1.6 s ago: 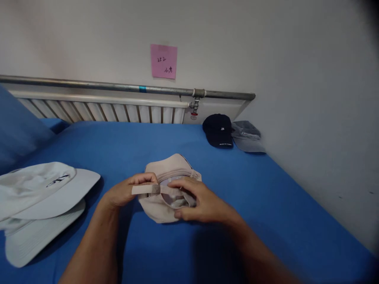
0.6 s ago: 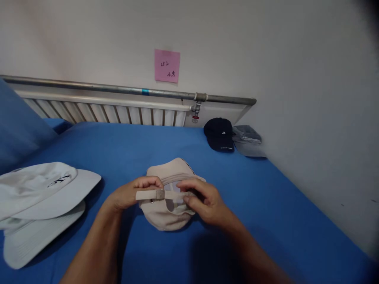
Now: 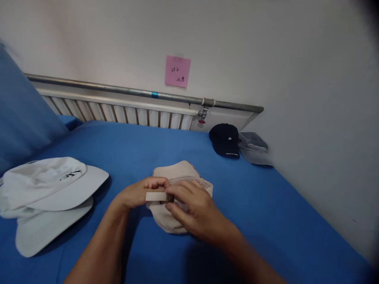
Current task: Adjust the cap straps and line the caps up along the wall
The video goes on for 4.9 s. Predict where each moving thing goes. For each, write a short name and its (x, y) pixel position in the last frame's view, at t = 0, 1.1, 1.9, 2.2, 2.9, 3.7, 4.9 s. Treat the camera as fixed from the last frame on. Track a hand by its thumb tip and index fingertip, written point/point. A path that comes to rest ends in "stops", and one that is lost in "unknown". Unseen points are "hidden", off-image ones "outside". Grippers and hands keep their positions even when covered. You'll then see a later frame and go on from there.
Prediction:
left hand: (170, 197)/(166, 195) (175, 203)/(174, 200) (171, 182)/(173, 180) (170, 181)/(172, 176) (168, 179)/(162, 174) (169, 180)/(163, 175) (174, 183)/(166, 180)
right hand: (170, 205)/(163, 197) (177, 199)/(171, 192) (180, 190)/(177, 184) (181, 190)/(178, 184) (180, 188)/(178, 181) (181, 183)/(182, 189) (179, 184)/(176, 189)

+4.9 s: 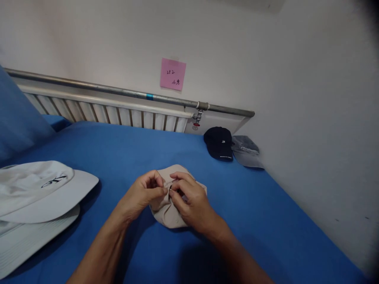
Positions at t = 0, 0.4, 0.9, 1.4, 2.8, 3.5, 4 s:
left hand: (169, 189)/(160, 186) (168, 191)/(159, 188) (167, 190)/(159, 187) (160, 191)/(159, 187) (165, 188)/(165, 185) (175, 196)/(172, 200) (178, 202)/(171, 206)
right hand: (174, 190)/(171, 195) (176, 190)/(171, 194) (174, 191)/(169, 194) (178, 190)/(177, 182) (185, 189)/(179, 188) (179, 199)/(175, 195) (177, 198)/(179, 200)

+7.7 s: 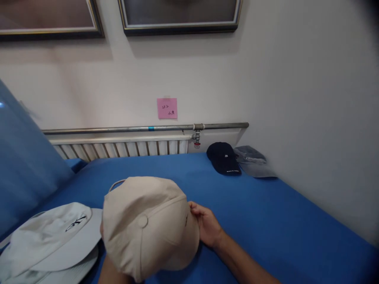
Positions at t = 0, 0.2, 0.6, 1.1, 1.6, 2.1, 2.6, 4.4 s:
beige baseball cap: (151, 226) (161, 221) (162, 218) (160, 215) (160, 212) (161, 212) (160, 214) (155, 243)
right hand: (193, 213)/(190, 210) (192, 210)/(189, 207) (186, 206)/(185, 213) (183, 207)/(182, 207) (183, 210)/(182, 207) (185, 208)/(182, 206) (183, 209)/(182, 205) (176, 209)/(181, 221)

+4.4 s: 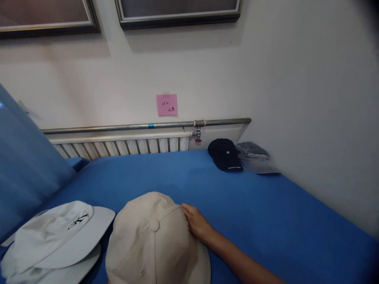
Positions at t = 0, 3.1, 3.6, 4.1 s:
beige baseball cap: (157, 241) (161, 234) (168, 222) (175, 213)
right hand: (178, 207)/(182, 219) (175, 210)/(171, 217) unknown

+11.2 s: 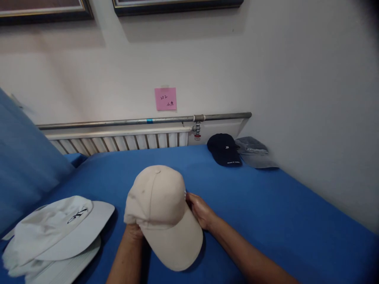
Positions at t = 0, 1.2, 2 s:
beige baseball cap: (164, 213) (172, 199) (169, 203)
left hand: (142, 195)/(148, 192) (147, 189)/(148, 181) (138, 187)/(143, 179)
right hand: (181, 196)/(180, 200) (187, 189)/(183, 195) (187, 190)/(184, 194)

